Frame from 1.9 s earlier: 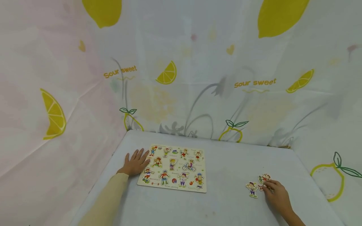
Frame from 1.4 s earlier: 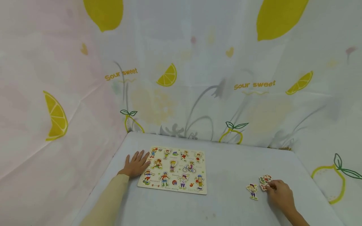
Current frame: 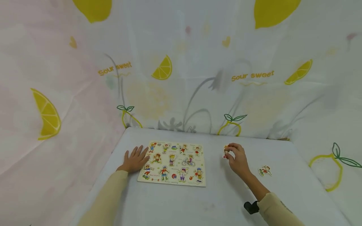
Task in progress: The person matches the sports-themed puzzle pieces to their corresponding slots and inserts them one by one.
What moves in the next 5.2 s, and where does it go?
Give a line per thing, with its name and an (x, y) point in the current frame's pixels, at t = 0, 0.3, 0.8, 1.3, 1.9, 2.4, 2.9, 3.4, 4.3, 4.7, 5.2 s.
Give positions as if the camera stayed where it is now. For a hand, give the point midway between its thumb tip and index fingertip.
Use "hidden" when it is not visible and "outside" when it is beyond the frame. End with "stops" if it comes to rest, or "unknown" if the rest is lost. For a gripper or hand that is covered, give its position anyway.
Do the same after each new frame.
puzzle piece of child with orange hair and red ball: (226, 153) (219, 151) (201, 155) (190, 158) (185, 161) (168, 154) (152, 149) stops
right hand: (223, 153) (216, 152) (197, 155) (187, 157) (181, 159) (164, 152) (147, 148) (147, 148) (165, 146) (177, 152) (201, 155)

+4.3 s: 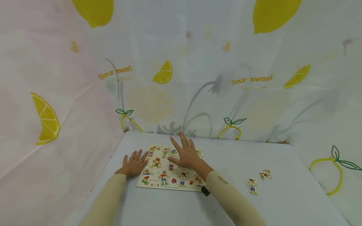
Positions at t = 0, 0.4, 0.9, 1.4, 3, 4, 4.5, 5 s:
puzzle piece of child in red on green skateboard: (266, 175) (266, 175) (266, 175) (266, 175) (263, 171) (232, 157) (199, 156) (186, 160)
right hand: (166, 149) (178, 156) (202, 158) (225, 163) (263, 169) (230, 155) (198, 156) (182, 160)

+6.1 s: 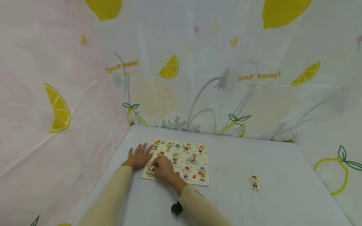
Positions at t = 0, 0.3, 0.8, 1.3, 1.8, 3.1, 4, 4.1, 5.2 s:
puzzle piece of boy in purple trousers: (255, 183) (255, 183) (255, 183) (255, 183) (255, 183) hidden (255, 184) (255, 185) (229, 159)
right hand: (149, 168) (146, 167) (146, 167) (146, 167) (165, 153) (229, 160) (250, 179) (251, 182) (225, 162)

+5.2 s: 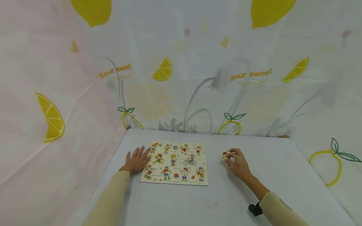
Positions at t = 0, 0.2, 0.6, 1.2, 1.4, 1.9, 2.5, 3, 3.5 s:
puzzle piece of boy in purple trousers: (226, 157) (220, 155) (194, 163) (185, 172) (185, 173) (185, 174) (184, 176) (185, 175) hidden
right hand: (223, 160) (215, 158) (192, 164) (182, 173) (182, 174) stops

